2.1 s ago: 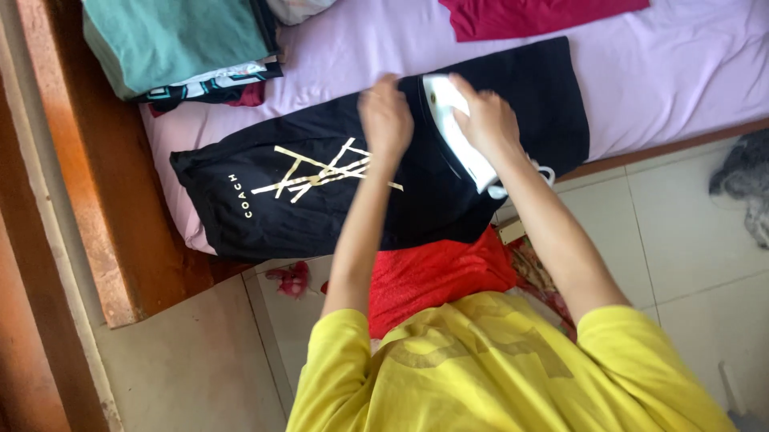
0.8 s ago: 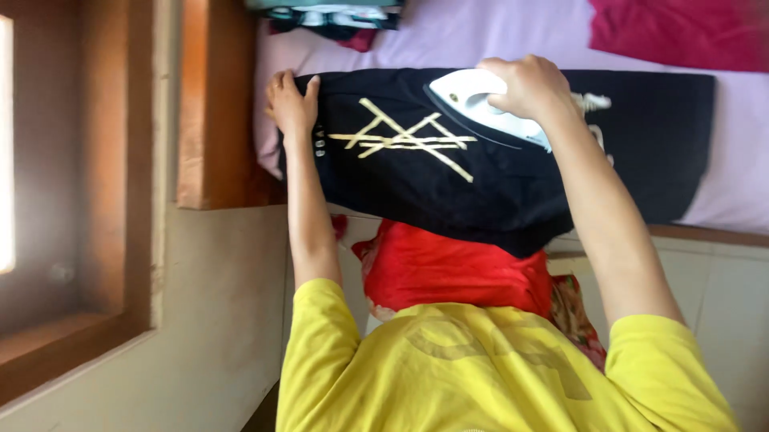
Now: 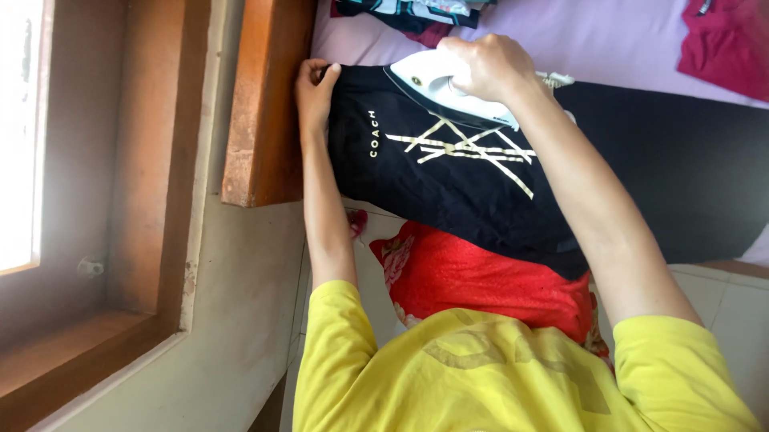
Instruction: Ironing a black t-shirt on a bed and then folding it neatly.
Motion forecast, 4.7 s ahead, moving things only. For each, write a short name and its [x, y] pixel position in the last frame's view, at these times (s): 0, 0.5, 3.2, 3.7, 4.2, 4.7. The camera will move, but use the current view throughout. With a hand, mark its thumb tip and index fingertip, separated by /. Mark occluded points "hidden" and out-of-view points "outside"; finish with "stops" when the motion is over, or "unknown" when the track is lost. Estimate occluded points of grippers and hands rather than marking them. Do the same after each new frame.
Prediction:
black COACH t-shirt: [535, 162] [540, 167] [537, 124] [519, 145] [539, 131] [528, 124]
white clothes iron: [457, 89] [635, 146] outside [680, 159] [493, 109] [473, 131]
left hand: [334, 64]/[327, 65] [330, 67]/[326, 64] [345, 136]/[317, 131] [328, 164]/[315, 151] [339, 163]/[340, 163] [348, 177]/[350, 175]
right hand: [458, 75]/[449, 52] [645, 124]/[663, 96] outside [693, 163]/[721, 127] [490, 95]/[501, 77] [470, 127]/[479, 100]

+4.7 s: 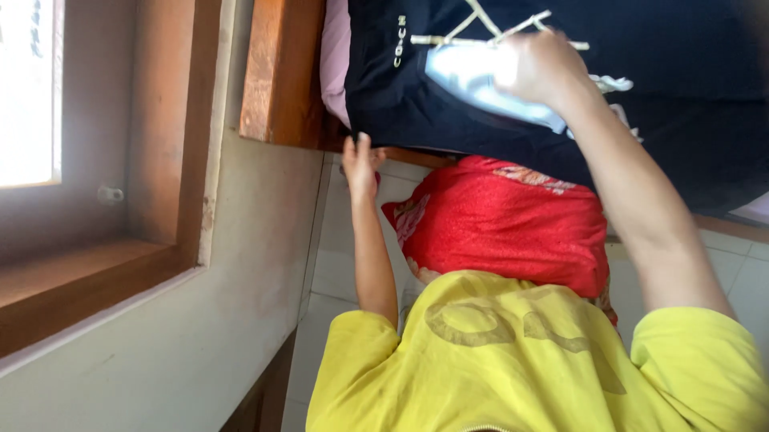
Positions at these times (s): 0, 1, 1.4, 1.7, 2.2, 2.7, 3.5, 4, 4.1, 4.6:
black COACH t-shirt: [553, 84] [582, 89] [585, 84] [585, 84] [587, 83] [586, 100] [621, 98] [621, 98] [621, 98] [582, 101]
white clothes iron: [499, 84] [486, 120] [631, 148] [631, 134] [540, 117] [544, 126] outside outside stops
left hand: [363, 134]/[366, 133] [349, 135]/[353, 137] [410, 106]/[405, 91] [405, 72]/[394, 44] [364, 100]/[338, 100] [369, 97]/[360, 107] [416, 107]/[403, 95] [551, 187]/[562, 176] [550, 185]/[560, 176] [533, 205]/[526, 190]
right hand: [496, 78]/[507, 49] [455, 121]/[462, 99] [625, 148]/[641, 120] [617, 138]/[632, 118] [526, 113]/[526, 105] [490, 128]/[498, 100] outside [680, 189]/[743, 170] [734, 207]/[752, 195] [703, 214]/[728, 208]

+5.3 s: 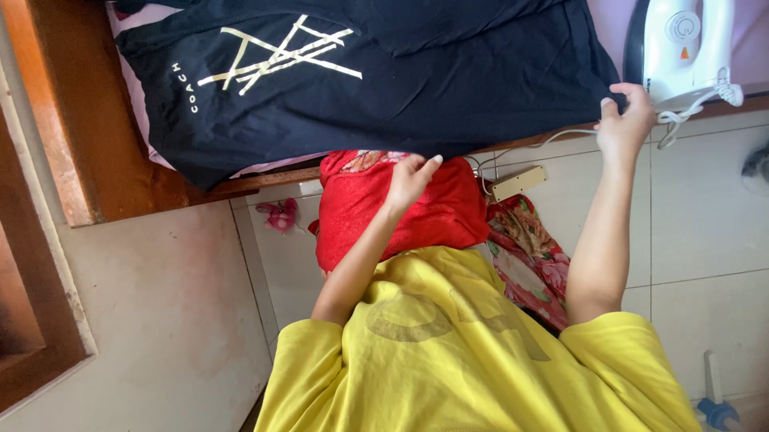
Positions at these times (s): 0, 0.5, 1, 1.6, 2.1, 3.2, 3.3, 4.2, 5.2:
black COACH t-shirt: [367, 72] [366, 75] [363, 79] [364, 77] [377, 60] [358, 65] [363, 69] [353, 84] [354, 84]
white clothes iron: [679, 48] [679, 48] [679, 48] [679, 48] [679, 48] [665, 39] [669, 40] [461, 128] [453, 122]
left hand: [439, 161]/[435, 168] [435, 163]/[438, 163] [442, 171]/[430, 176] [442, 184]/[430, 184] [411, 141]/[395, 136] [419, 173]/[411, 163] [413, 171]/[407, 164] [431, 188]/[434, 188] [435, 194]/[427, 201]
right hand: [607, 101]/[615, 87] [616, 101]/[615, 96] [584, 76]/[593, 72] [583, 119]/[596, 125] [585, 125]/[606, 120] [673, 23]/outside [683, 13]/outside [448, 154]/[462, 118] [433, 135]/[461, 109]

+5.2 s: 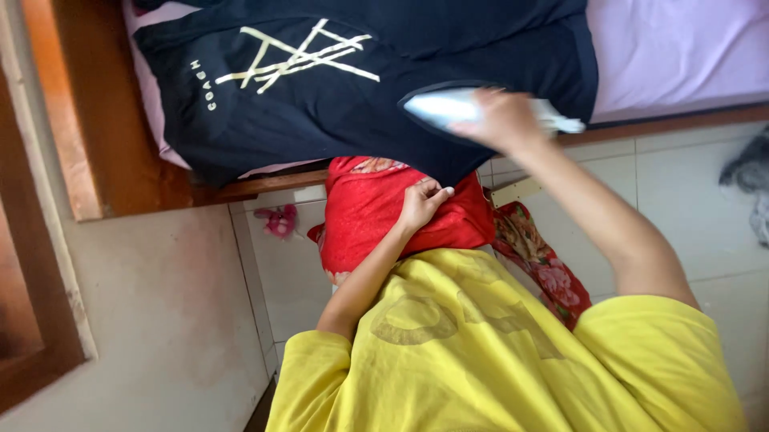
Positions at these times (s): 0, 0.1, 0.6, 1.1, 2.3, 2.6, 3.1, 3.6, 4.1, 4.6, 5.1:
black COACH t-shirt: [379, 74] [380, 76] [385, 73] [387, 75] [391, 75] [381, 80] [382, 70] [374, 55] [404, 24] [400, 11] [410, 12]
white clothes iron: [475, 116] [525, 97] [549, 66] [478, 76] [672, 60] [685, 44] stops
left hand: [450, 190]/[441, 197] [452, 191]/[442, 198] [453, 194]/[443, 201] [454, 201]/[444, 204] [454, 197]/[442, 201] [449, 190]/[440, 196] [438, 185]/[431, 191] [408, 41]/[397, 17] [247, 176]/[229, 146] [199, 124]/[200, 124] [213, 115]/[206, 112]
right hand: [452, 129]/[480, 105] [507, 100]/[546, 76] [532, 62]/[568, 43] [461, 88]/[473, 50] [664, 19]/outside [575, 130]/[563, 142] [601, 121]/[610, 119] outside [485, 6]/outside outside outside

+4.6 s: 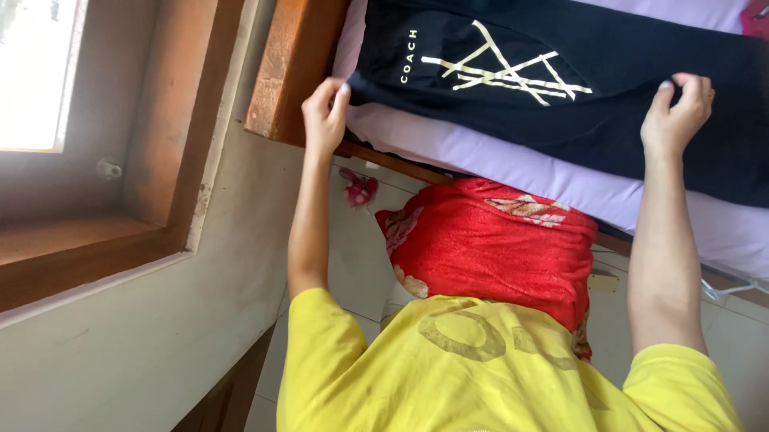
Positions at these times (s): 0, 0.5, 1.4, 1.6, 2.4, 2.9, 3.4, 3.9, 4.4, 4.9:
black COACH t-shirt: [583, 90] [592, 95] [581, 109] [578, 108] [580, 109] [570, 112] [573, 133] [542, 126] stops
left hand: [349, 90]/[349, 89] [362, 86]/[358, 80] [356, 93]/[338, 83] [353, 109]/[338, 104] [347, 107]/[344, 109] [343, 94]/[334, 99] [347, 98]/[341, 84] [590, 157]/[579, 145] [596, 147]/[606, 132] [605, 137]/[608, 131]
right hand: [662, 98]/[665, 90] [655, 97]/[655, 97] [660, 121]/[675, 109] [685, 171]/[695, 161] [565, 129]/[576, 127] [739, 210]/outside [711, 265]/[768, 266] [722, 211]/[735, 207] [741, 229]/[765, 220] [710, 205]/[706, 206]

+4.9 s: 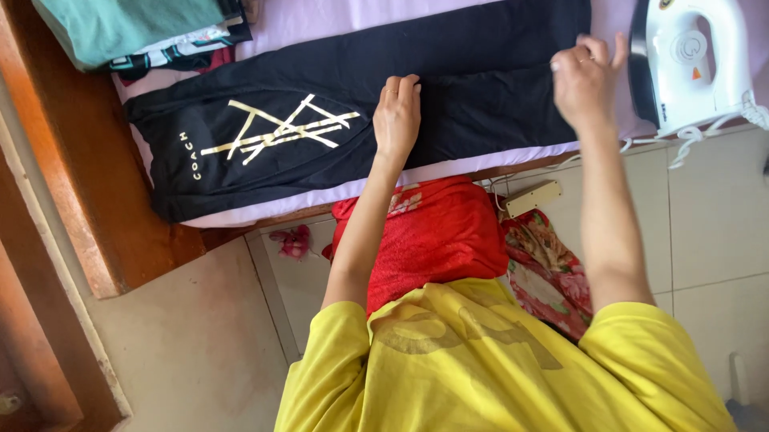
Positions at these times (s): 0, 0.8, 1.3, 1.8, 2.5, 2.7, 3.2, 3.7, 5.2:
black COACH t-shirt: [361, 110] [383, 105] [382, 97] [376, 99] [359, 110] [355, 111] stops
white clothes iron: [691, 62] [691, 62] [691, 62] [691, 62] [691, 62] [691, 62] [691, 62] [691, 62] [664, 44]
left hand: [417, 85]/[415, 78] [328, 174]/[324, 159] [184, 186]/[169, 194] [204, 201]/[187, 204] [419, 111]/[404, 79] [420, 79]/[411, 63] [463, 153]/[463, 135] [450, 161]/[461, 151] [302, 175]/[277, 161]
right hand: [563, 70]/[561, 73] [523, 85]/[541, 48] [370, 135]/[375, 127] [419, 113]/[424, 98] [577, 74]/[571, 63] [583, 73]/[579, 65] [562, 122]/[578, 117] [577, 120]/[580, 117] [686, 21]/[708, 24]

